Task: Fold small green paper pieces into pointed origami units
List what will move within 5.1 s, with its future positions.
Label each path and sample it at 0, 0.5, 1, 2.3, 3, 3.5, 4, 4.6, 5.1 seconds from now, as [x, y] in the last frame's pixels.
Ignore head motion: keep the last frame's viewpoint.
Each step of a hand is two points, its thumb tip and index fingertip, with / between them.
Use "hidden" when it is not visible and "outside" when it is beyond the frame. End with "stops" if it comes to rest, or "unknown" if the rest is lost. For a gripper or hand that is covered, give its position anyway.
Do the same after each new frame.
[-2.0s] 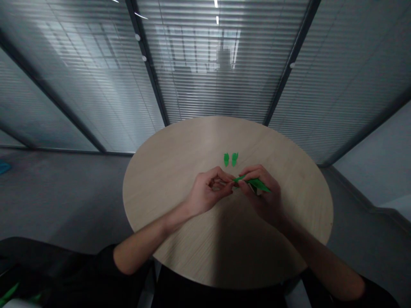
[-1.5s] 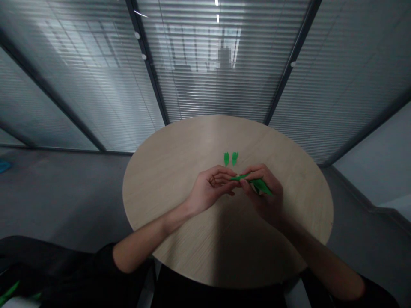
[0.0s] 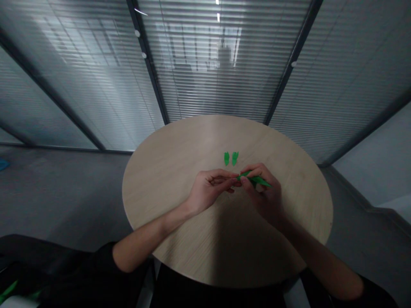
green pointed origami paper: [252, 180] [253, 180] [251, 179] [247, 179] [241, 180] stops
left hand: [239, 181]/[239, 179] [240, 182]/[239, 178] [239, 180]/[237, 179] [235, 183]/[232, 179] [234, 181]/[231, 175] [231, 181]/[231, 175] [235, 182]/[234, 176] [233, 183]/[232, 177] [234, 183]/[231, 178]
right hand: [243, 178]/[246, 183] [243, 178]/[246, 183] [242, 179]/[244, 182] [241, 179]/[243, 179] [239, 185]/[242, 175] [245, 172]/[240, 170] [242, 177]/[238, 175] stops

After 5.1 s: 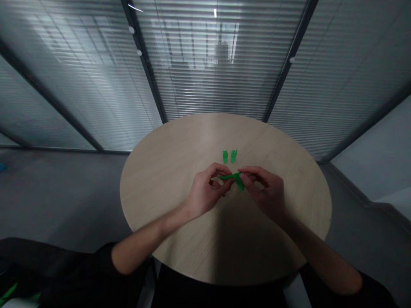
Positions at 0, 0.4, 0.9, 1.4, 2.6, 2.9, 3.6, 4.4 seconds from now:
green pointed origami paper: [238, 179] [238, 179] [238, 180] [236, 180] [241, 179] [241, 179] [242, 183] [232, 173]
right hand: [241, 176]/[238, 173] [242, 173]/[238, 171] [240, 174]/[235, 174] [240, 178]/[237, 180] [243, 174]/[243, 179] [243, 174]/[244, 180] [240, 176]/[240, 180] [238, 178]/[237, 178]

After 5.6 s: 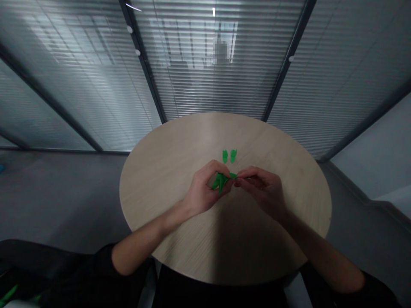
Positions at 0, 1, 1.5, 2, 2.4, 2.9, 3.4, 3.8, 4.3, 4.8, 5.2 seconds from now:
green pointed origami paper: [222, 180] [221, 180] [220, 179] [220, 178] [221, 180] [227, 173] [233, 173] [234, 173] [236, 176] stops
left hand: [232, 181]/[229, 179] [232, 181]/[226, 179] [231, 179]/[226, 178] [230, 178]/[225, 178] [233, 181]/[227, 181] [231, 178]/[229, 167] [229, 181]/[234, 174] [232, 180]/[234, 172] [230, 186]/[237, 175] [232, 186]/[239, 174] [233, 188]/[241, 175]
right hand: [236, 182]/[239, 180] [236, 181]/[240, 179] [236, 180]/[239, 174] [237, 178]/[238, 184] [235, 181]/[235, 185] [238, 176]/[240, 182] [238, 176]/[238, 186] [238, 177]/[237, 186] [236, 180]/[236, 188] stops

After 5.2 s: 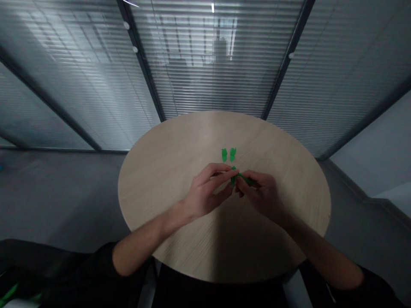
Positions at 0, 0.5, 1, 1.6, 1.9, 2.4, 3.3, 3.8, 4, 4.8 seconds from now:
left hand: [232, 186]/[240, 173] [232, 187]/[241, 175] [229, 179]/[227, 169] [230, 176]/[229, 171] [229, 179]/[228, 177] [232, 182]/[235, 175] [229, 179]/[228, 173] [229, 178]/[229, 173] stops
right hand: [235, 179]/[236, 189] [236, 178]/[240, 190] [234, 177]/[233, 183] [240, 178]/[235, 172] [239, 178]/[238, 175] [240, 178]/[241, 177] [239, 179]/[239, 178] stops

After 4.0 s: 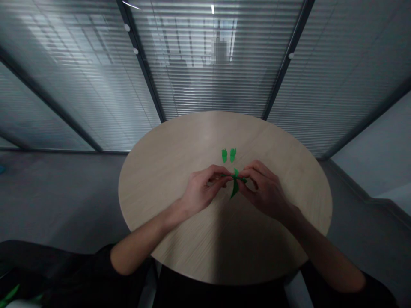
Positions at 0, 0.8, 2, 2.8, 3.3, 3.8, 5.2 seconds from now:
green pointed origami paper: [236, 181] [237, 180] [236, 172] stops
left hand: [229, 180]/[229, 175] [229, 178]/[231, 176] [232, 184]/[229, 161] [230, 172]/[225, 170] [231, 176]/[226, 174] [231, 176]/[228, 171] [229, 175]/[222, 167]
right hand: [238, 180]/[238, 181] [239, 179]/[239, 180] [242, 174]/[238, 173] [236, 179]/[237, 169] [237, 172]/[241, 170] [239, 174]/[242, 171] [241, 176]/[244, 173]

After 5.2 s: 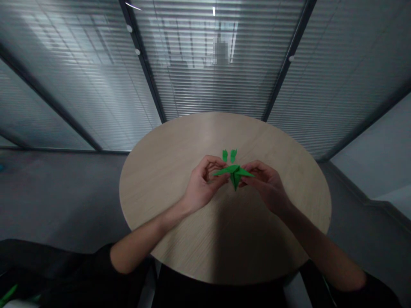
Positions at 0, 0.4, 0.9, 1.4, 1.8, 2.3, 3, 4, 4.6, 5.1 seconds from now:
left hand: [230, 175]/[223, 167] [228, 177]/[228, 170] [227, 178]/[231, 171] [230, 179]/[230, 174] [228, 184]/[236, 174] [234, 184]/[237, 177] [231, 180]/[233, 176] [233, 185]/[232, 177] stops
right hand: [242, 176]/[245, 174] [243, 171]/[242, 170] [239, 180]/[238, 169] [241, 180]/[238, 173] [243, 176]/[242, 170] [242, 179]/[242, 174] [242, 178]/[240, 177] [239, 184]/[235, 179] stops

